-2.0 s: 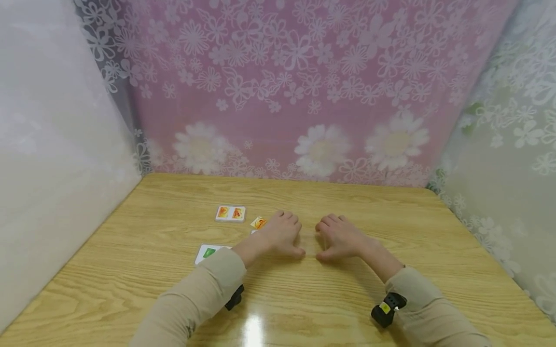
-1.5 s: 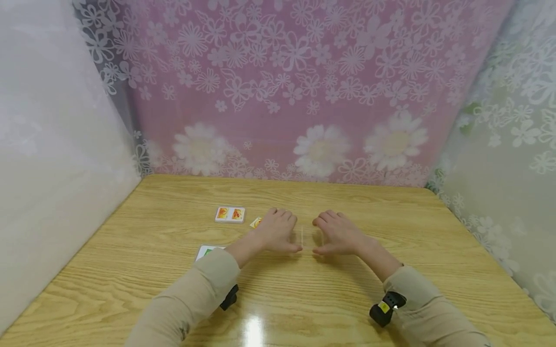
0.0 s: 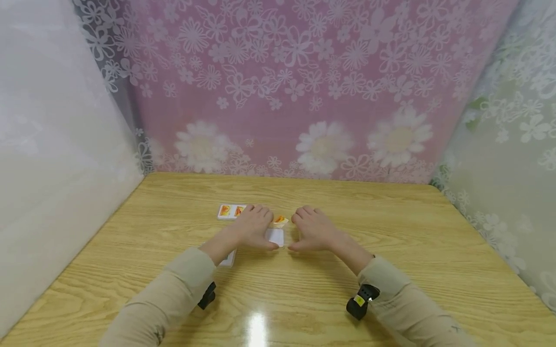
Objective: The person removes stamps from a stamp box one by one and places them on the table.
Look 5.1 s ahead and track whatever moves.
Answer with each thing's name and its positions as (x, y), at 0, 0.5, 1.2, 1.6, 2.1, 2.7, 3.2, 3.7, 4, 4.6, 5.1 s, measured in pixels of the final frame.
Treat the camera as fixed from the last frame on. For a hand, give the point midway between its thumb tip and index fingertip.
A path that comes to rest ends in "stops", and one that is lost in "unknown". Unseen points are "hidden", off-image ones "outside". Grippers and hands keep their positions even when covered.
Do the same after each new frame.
clear plastic box lid: (281, 234) (274, 235) (268, 236) stops
left hand: (280, 233) (272, 235) (268, 236) stops
right hand: (297, 235) (288, 236) (283, 237) stops

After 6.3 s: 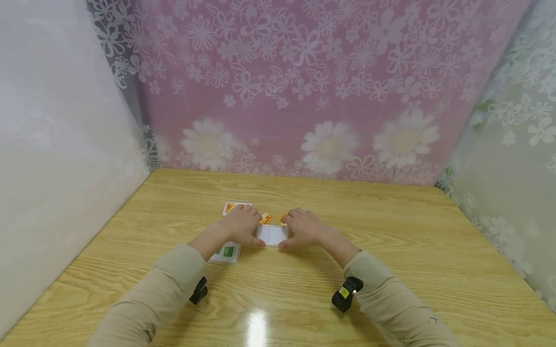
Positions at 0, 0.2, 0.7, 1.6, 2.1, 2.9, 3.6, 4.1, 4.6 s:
left hand: (269, 232) (266, 229) (254, 221) (227, 221) (217, 238) (219, 251) stops
right hand: (286, 234) (286, 229) (278, 222) (252, 227) (237, 244) (236, 253) stops

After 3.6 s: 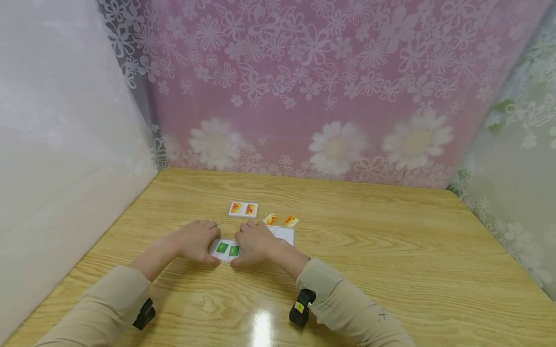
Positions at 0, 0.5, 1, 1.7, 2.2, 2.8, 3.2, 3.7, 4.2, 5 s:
clear plastic box lid: (227, 250) (227, 249) (227, 249) (227, 249) (227, 249) (229, 249) (235, 246) (244, 243) (252, 246) (261, 252)
right hand: (243, 254) (241, 253) (241, 250) (241, 251) (243, 252) (247, 251) (251, 246) (259, 240) (267, 245) (277, 254)

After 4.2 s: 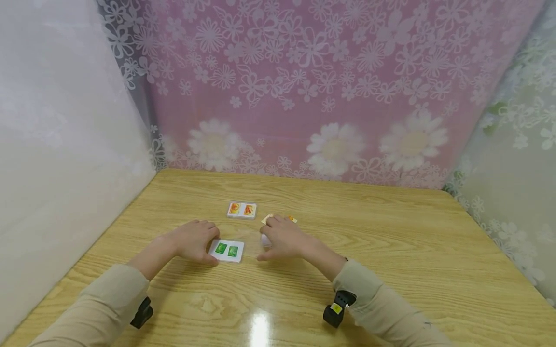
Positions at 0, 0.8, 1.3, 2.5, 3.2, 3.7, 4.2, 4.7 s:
clear plastic box lid: (251, 246) (260, 252) (264, 257) (263, 260) stops
right hand: (266, 245) (276, 254) (280, 260) (279, 266) (276, 251) (270, 234) (257, 225) (248, 225)

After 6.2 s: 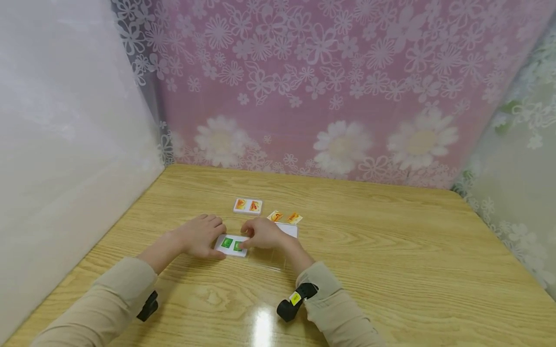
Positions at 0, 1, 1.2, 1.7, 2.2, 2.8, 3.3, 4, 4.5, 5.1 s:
green postage stamp: (238, 247) (240, 245) (241, 243) (241, 243) (241, 242) (242, 239) (245, 225) (245, 226) stops
right hand: (246, 240) (247, 243) (248, 243) (250, 244) (250, 243) (252, 237) (257, 225) (259, 227) (260, 228) (256, 224)

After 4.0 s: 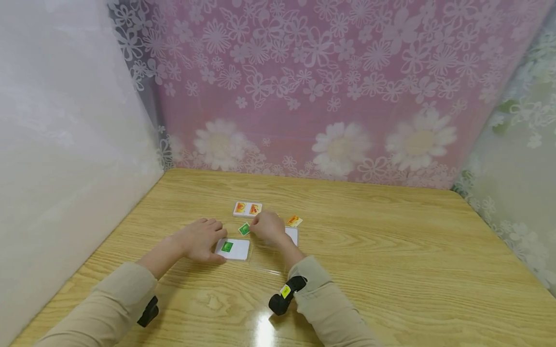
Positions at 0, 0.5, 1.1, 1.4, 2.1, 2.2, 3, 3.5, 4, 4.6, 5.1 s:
green postage stamp: (227, 247) (227, 247) (227, 247) (227, 247) (227, 247) (226, 246) (228, 246) (231, 242) (231, 242) (232, 239) (236, 234)
right hand: (258, 229) (260, 231) (255, 227) (244, 228) (235, 238) (235, 239) (235, 245) (237, 243) (241, 240) (243, 238) (247, 230)

